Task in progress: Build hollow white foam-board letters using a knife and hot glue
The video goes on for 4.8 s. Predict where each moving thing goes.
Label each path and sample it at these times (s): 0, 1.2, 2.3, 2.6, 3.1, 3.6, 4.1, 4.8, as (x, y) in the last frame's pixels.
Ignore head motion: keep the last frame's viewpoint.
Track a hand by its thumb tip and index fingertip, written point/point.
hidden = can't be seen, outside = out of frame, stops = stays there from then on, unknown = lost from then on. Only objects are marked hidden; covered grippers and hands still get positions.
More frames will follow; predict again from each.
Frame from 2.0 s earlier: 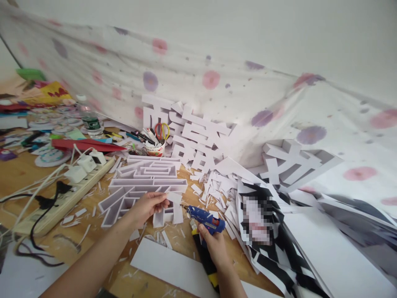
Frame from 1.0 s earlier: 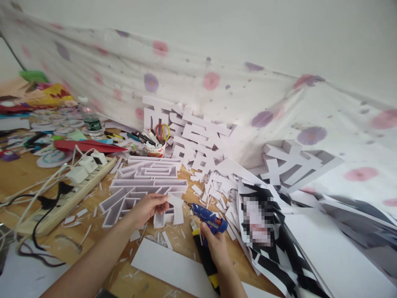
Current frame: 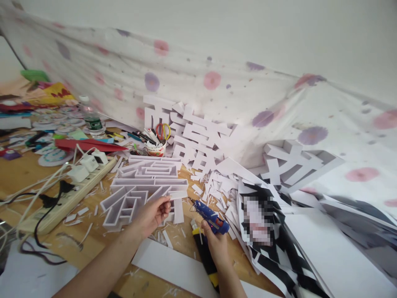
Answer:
small white foam-board piece: (178, 195) (184, 196) (164, 195) (161, 206) (166, 216) (164, 211) (162, 207) hidden
left hand: (172, 197)/(169, 200) (179, 200)/(175, 207) (157, 194)/(158, 195) (154, 203)/(156, 206) (157, 217)/(162, 220) (158, 208)/(163, 207) stops

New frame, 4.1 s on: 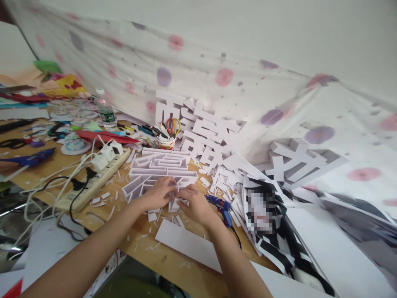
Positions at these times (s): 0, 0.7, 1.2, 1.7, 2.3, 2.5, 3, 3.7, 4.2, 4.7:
right hand: (179, 202)/(174, 201) (175, 205)/(171, 204) (175, 206)/(172, 207) (175, 207)/(173, 207) (175, 208)/(173, 209) (175, 207)/(173, 209) (175, 208)/(173, 210) (175, 209)/(172, 209) (174, 207)/(172, 206) (173, 207)/(172, 205)

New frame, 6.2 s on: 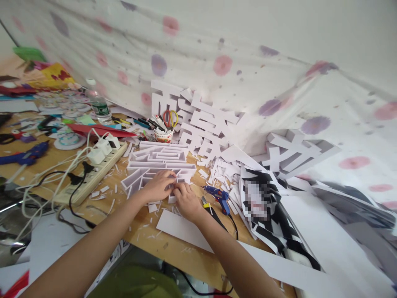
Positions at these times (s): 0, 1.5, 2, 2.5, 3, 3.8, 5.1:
left hand: (172, 187)/(174, 188) (173, 199)/(184, 184) (174, 200)/(182, 183) (176, 201)/(181, 182) (172, 183)/(166, 186) (186, 185)/(180, 182) (187, 185)/(188, 175)
right hand: (177, 197)/(172, 193) (191, 185)/(183, 186) (194, 188)/(188, 186) (191, 197)/(185, 193) (191, 201)/(187, 194) (183, 189)/(182, 189) (190, 184)/(190, 189)

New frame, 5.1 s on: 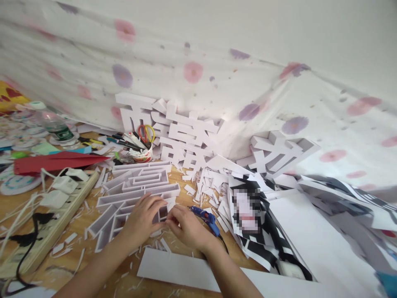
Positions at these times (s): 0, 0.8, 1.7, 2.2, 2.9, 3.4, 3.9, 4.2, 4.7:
left hand: (167, 217)/(167, 204) (172, 201)/(173, 204) (174, 201)/(172, 208) (165, 191)/(165, 195) (165, 196)/(163, 203) (168, 202)/(166, 209) (171, 210)/(165, 213) (165, 212)/(164, 199) (149, 212)/(148, 201)
right hand: (168, 220)/(169, 226) (188, 193)/(165, 199) (186, 195)/(163, 201) (187, 196)/(167, 198) (187, 194)/(167, 203) (186, 196)/(169, 201) (178, 207)/(180, 214) (162, 220)/(161, 220) (158, 230)/(155, 224)

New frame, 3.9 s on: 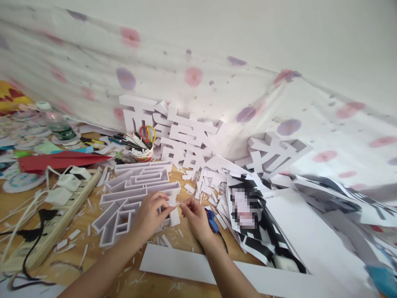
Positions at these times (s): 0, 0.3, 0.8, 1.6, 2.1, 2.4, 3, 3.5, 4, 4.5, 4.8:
left hand: (173, 206)/(167, 209) (166, 209)/(166, 196) (151, 209)/(150, 199) (158, 231)/(153, 230) (156, 229)/(153, 231) (156, 229)/(152, 232) (155, 229)/(151, 232) (157, 231)/(156, 229) (168, 223)/(172, 213) (175, 216)/(176, 204) (177, 210)/(176, 203)
right hand: (180, 203)/(182, 210) (165, 215)/(163, 215) (160, 226)/(157, 220) (156, 230)/(161, 233) (158, 230)/(160, 232) (162, 229)/(162, 231) (161, 232)/(165, 234) (169, 218)/(172, 222) (173, 214)/(173, 218) (173, 212)/(171, 211) (180, 201)/(172, 207)

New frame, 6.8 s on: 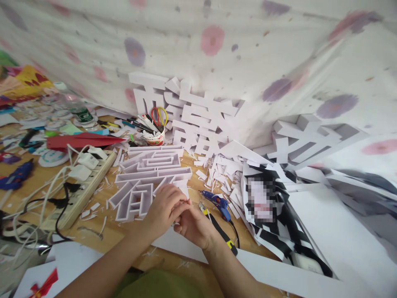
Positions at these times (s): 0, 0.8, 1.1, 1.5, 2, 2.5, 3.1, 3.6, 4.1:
long white foam-board strip: (253, 266) (253, 266) (253, 266) (253, 266) (253, 266) (255, 266) (258, 271) (269, 269) (270, 268)
left hand: (189, 203)/(186, 205) (171, 192)/(173, 192) (181, 194)/(178, 201) (171, 190)/(170, 200) (163, 191)/(161, 192) (175, 195)/(177, 183) (167, 196)/(177, 182) (157, 202)/(170, 187) (154, 205)/(167, 190)
right hand: (188, 199)/(176, 208) (202, 190)/(178, 190) (195, 195)/(173, 187) (197, 191)/(175, 191) (185, 234)/(190, 228) (184, 258)/(182, 231) (186, 259)/(183, 235) (205, 235)/(200, 232) (200, 233)/(198, 232)

